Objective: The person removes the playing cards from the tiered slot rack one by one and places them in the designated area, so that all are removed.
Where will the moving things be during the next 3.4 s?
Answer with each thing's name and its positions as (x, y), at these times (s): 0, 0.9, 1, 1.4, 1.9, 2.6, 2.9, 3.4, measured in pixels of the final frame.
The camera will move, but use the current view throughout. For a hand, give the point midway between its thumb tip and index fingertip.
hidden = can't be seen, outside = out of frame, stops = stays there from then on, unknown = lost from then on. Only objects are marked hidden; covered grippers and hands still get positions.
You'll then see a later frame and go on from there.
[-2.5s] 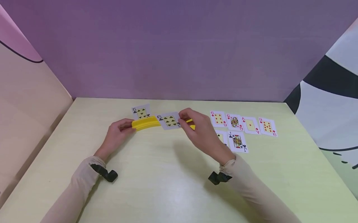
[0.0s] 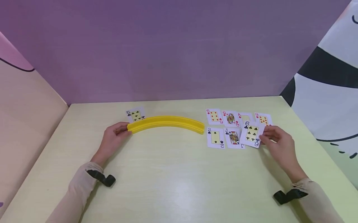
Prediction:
black six playing card: (252, 134) (253, 137) (255, 137) (256, 139) (255, 140) stops
right hand: (264, 132) (266, 133) (267, 134) (269, 135) (268, 136) (266, 136) (266, 134) (253, 131)

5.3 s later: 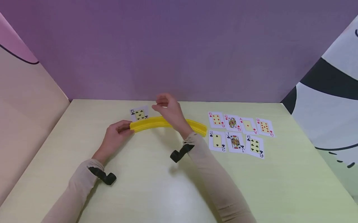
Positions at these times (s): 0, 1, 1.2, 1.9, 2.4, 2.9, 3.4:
black five playing card: (140, 115) (142, 113) (141, 113) (142, 112) (147, 111) (142, 110) (147, 111)
right hand: (163, 103) (157, 112) (156, 112) (158, 112) (162, 110) (157, 111) (163, 111)

